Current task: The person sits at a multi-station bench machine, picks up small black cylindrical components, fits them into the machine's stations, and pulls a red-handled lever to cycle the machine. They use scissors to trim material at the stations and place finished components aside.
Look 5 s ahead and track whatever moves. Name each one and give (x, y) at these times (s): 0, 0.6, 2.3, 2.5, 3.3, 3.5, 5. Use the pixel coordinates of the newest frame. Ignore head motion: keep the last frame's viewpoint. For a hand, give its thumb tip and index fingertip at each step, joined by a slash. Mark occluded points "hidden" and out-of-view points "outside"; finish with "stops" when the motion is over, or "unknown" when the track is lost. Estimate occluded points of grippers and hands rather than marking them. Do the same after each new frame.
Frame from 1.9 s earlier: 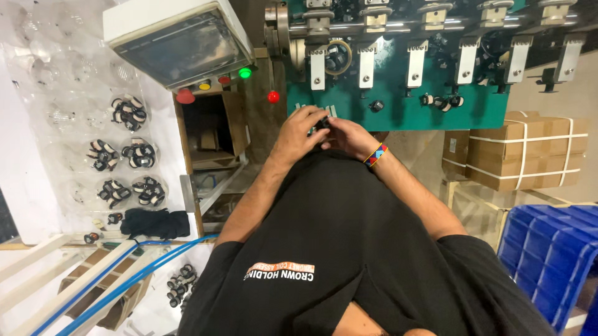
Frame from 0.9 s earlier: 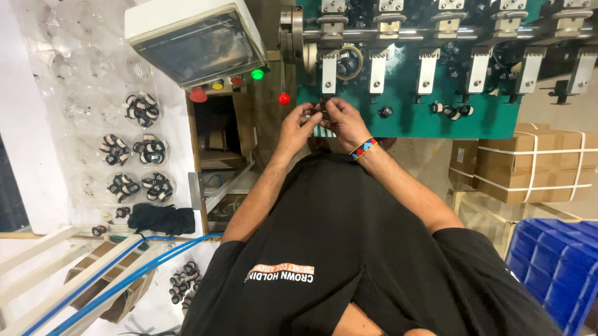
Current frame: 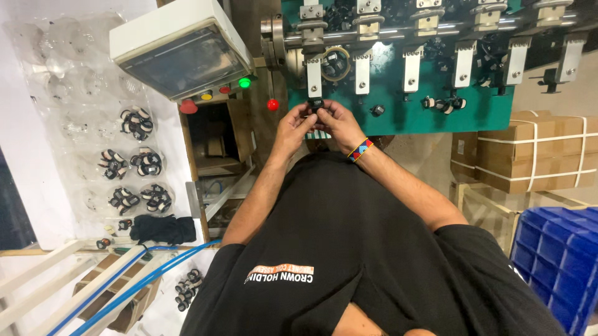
small black bobbin: (316, 105) (315, 122) (362, 94) (329, 125) (320, 140) (327, 144) (318, 109)
left hand: (315, 114)/(314, 101) (317, 134)/(311, 111) (152, 186)/(140, 182) (290, 157)/(283, 136) (326, 151)/(325, 125) (326, 154)/(332, 133) (318, 129)/(315, 123)
right hand: (321, 109)/(315, 105) (322, 126)/(317, 114) (345, 91)/(351, 77) (328, 130)/(326, 110) (332, 132)/(323, 131) (333, 138)/(329, 139) (319, 104)/(316, 106)

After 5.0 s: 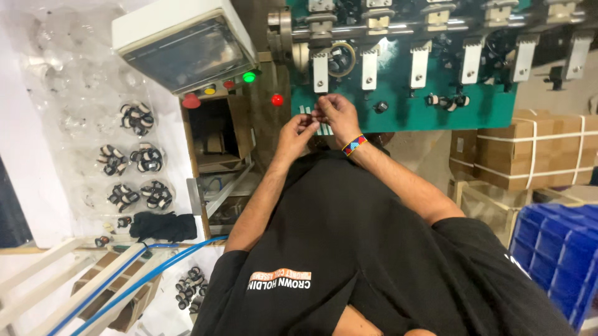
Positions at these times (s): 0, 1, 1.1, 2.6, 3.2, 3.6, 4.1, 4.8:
black bobbin wound with copper wire: (381, 107) (369, 130) (384, 132) (460, 140) (438, 142) (396, 115) (364, 147) (352, 122)
left hand: (320, 123)/(317, 116) (365, 129)/(364, 121) (372, 129)/(375, 124) (448, 143)/(446, 130) (434, 151)/(426, 127) (392, 125)/(383, 110) (359, 157)/(357, 139) (351, 133)/(347, 115)
right hand: (321, 97)/(318, 99) (364, 141)/(366, 125) (379, 140)/(381, 125) (466, 131)/(459, 131) (446, 126)/(442, 124) (405, 150)/(403, 155) (403, 126)/(404, 129) (399, 167)/(400, 170)

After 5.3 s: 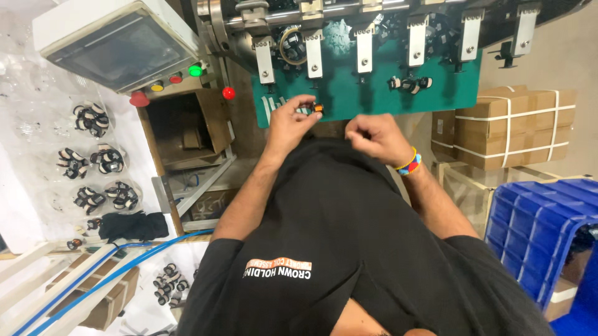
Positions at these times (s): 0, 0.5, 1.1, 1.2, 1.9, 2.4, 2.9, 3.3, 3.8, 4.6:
black bobbin wound with copper wire: (316, 109) (326, 95) (274, 134) (272, 132) (308, 119) (302, 123) (304, 125) (311, 132) (383, 104) (405, 102)
white tape strip: (303, 107) (303, 107) (303, 107) (304, 109) (310, 119) (302, 126) (305, 125) (309, 132) (384, 105) hidden
left hand: (320, 118)/(315, 101) (324, 106)/(318, 91) (277, 140)/(265, 129) (276, 139)/(264, 128) (305, 129)/(304, 110) (289, 127)/(298, 119) (300, 137)/(286, 96) (301, 133)/(304, 113) (285, 119)/(286, 121) (304, 134)/(302, 138)
right hand: (352, 134)/(353, 135) (334, 139)/(334, 138) (297, 97)/(296, 91) (295, 99)/(295, 95) (316, 127)/(319, 114) (309, 124)/(309, 119) (308, 138)/(306, 119) (309, 142)/(311, 126) (374, 107)/(382, 96) (424, 104)/(434, 96)

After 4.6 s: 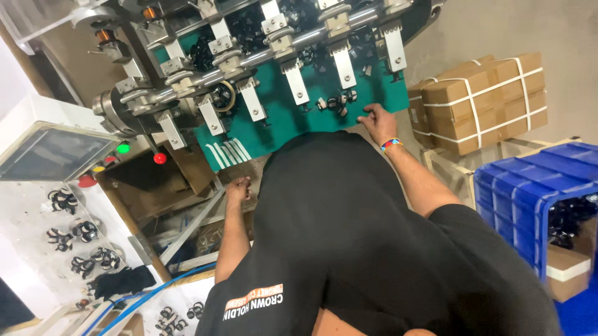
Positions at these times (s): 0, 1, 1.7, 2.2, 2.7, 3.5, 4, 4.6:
short lever with red knob: (160, 158) (160, 158) (160, 158) (160, 158) (160, 158) (157, 153) (159, 146) (164, 145)
left hand: (253, 168)/(254, 171) (280, 159)/(280, 168) (278, 166)/(280, 175) (262, 157)/(271, 170) (196, 159)/(211, 160) (136, 123)/(166, 137) (146, 121)/(170, 130) (155, 126)/(172, 128)
right hand: (357, 115)/(366, 105) (365, 70)/(368, 57) (360, 89)/(362, 73) (414, 66)/(414, 59) outside unknown

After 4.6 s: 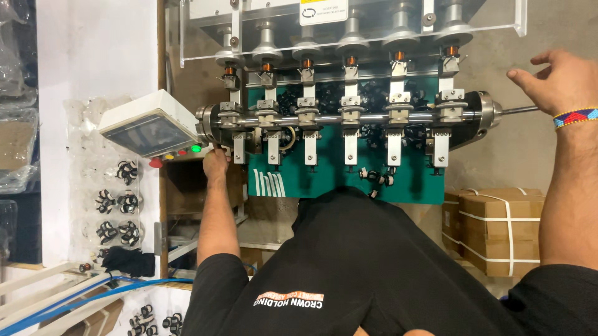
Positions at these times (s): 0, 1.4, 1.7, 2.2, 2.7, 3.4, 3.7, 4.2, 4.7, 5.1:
left hand: (217, 141)/(227, 147) (220, 144)/(229, 156) (221, 147)/(230, 159) (214, 139)/(236, 151) (187, 145)/(211, 139) (294, 228)/(294, 235) (284, 213)/(283, 220) (290, 245)/(291, 256) (290, 223)/(289, 232) (288, 241)/(287, 250)
right hand: (516, 79)/(541, 67) (504, 95)/(525, 99) (501, 103)/(520, 115) (508, 120)/(511, 142) (545, 70)/(482, 79) (378, 192)/(389, 166) (351, 191)/(349, 171) (361, 198)/(359, 172) (364, 191)/(358, 172) (370, 191)/(366, 175)

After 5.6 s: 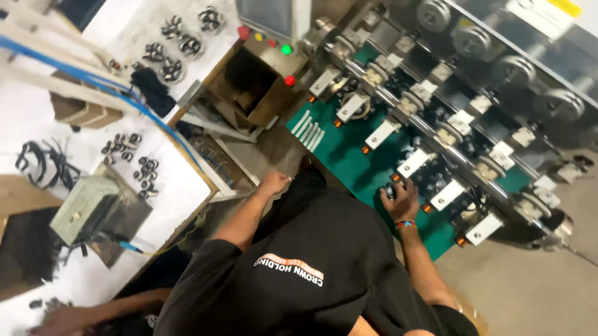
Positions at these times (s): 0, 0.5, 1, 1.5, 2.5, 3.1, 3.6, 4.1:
bunch of taped black coils: (392, 191) (364, 171) (250, 71) outside (168, 1) stops
black cloth: (152, 91) (152, 91) (152, 91) (164, 91) (189, 54) (186, 72) (164, 65) (181, 78)
left hand: (295, 176)/(289, 177) (262, 179)/(257, 183) (167, 89)/(144, 75) (182, 94)/(167, 88) (191, 66)/(170, 60) (162, 60)/(185, 60) (151, 48)/(128, 29) (161, 49)/(176, 49)
right hand: (381, 189)/(392, 184) (360, 155)/(359, 158) (245, 63)/(249, 66) outside (216, 53)/(211, 59) (164, 65)/(167, 66) (179, 40)/(176, 42) (175, 66)/(172, 59)

